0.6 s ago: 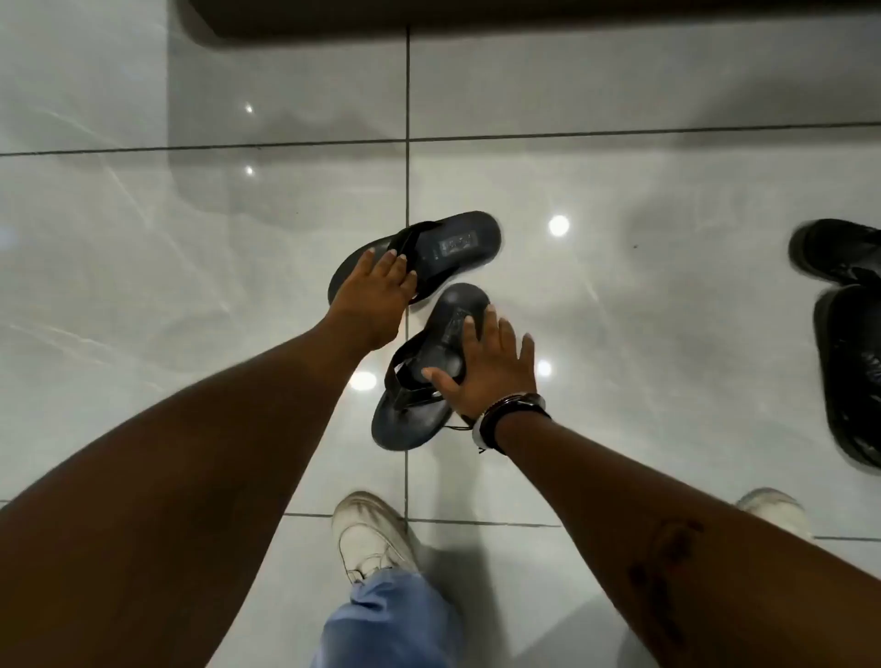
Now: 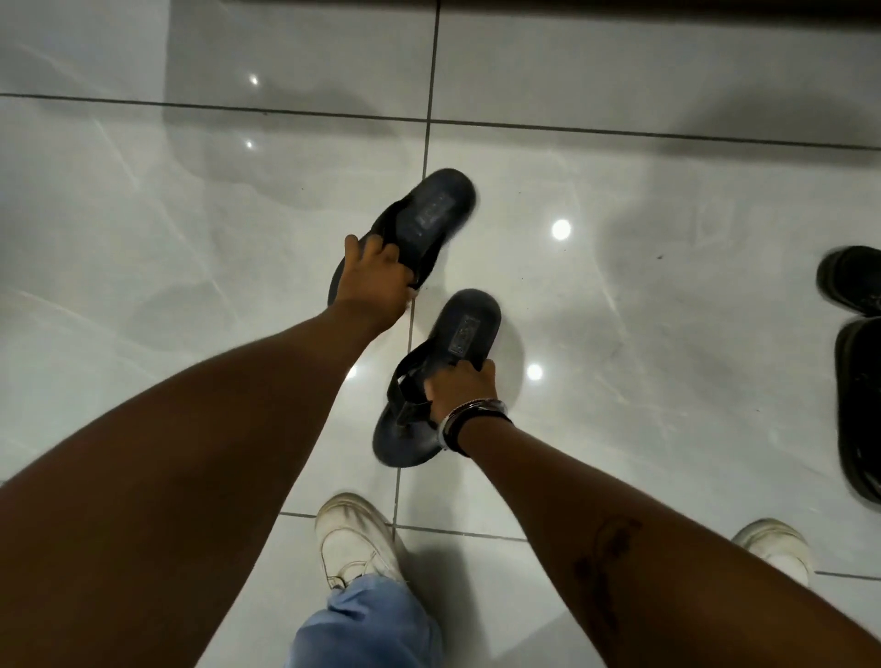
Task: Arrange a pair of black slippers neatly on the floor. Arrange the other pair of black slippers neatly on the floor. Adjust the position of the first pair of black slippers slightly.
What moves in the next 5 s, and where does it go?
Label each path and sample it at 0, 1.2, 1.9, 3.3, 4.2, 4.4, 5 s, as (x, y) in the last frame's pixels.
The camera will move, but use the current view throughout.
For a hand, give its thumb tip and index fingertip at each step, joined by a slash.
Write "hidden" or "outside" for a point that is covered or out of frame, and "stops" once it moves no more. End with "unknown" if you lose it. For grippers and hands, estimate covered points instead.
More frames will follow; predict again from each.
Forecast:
black flip-flop with heel label: (402, 242) (388, 277) (395, 278) (395, 278) (395, 278) (395, 278) (388, 268)
black flip-flop with heel label: (436, 377) (468, 283) (459, 289) (459, 289) (459, 289) (459, 289) (465, 285)
black patterned flip-flop: (862, 406) (862, 406) (862, 406) outside stops
black patterned flip-flop: (858, 281) (858, 281) (858, 281) outside outside stops
left hand: (408, 285)/(401, 284) (418, 292)/(405, 299) (879, 337)/(795, 311) outside (694, 274)/(670, 262) (530, 246)/(506, 233) (429, 285)/(419, 280)
right hand: (438, 411)/(434, 397) (483, 307)/(466, 296) outside outside (744, 355)/(738, 323) (604, 343)/(611, 287) (543, 380)/(549, 317)

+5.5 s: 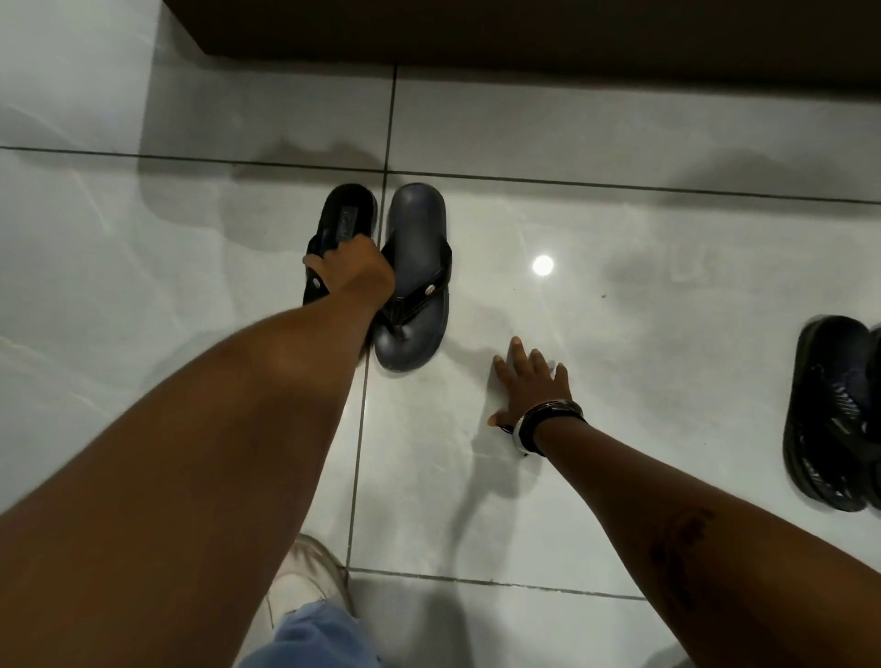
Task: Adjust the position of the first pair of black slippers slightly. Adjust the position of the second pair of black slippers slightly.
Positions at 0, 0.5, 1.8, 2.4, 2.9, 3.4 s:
black flip-flop with heel label: (339, 266) (338, 251) (500, 305) stops
black flip-flop with heel label: (413, 277) (413, 262) (449, 269) stops
black patterned flip-flop: (829, 412) (829, 412) (832, 410) (832, 409) (835, 304) (823, 293)
black patterned flip-flop: (876, 420) (876, 420) (875, 406) (864, 409) (863, 303) (862, 290)
left hand: (373, 272)/(366, 265) (371, 260)/(362, 247) (779, 369)/(738, 309) (726, 403)/(711, 336) (726, 402)/(715, 326) (724, 400)/(713, 325)
right hand: (492, 419)/(498, 352) (490, 420)/(498, 353) outside outside outside (871, 263)/outside

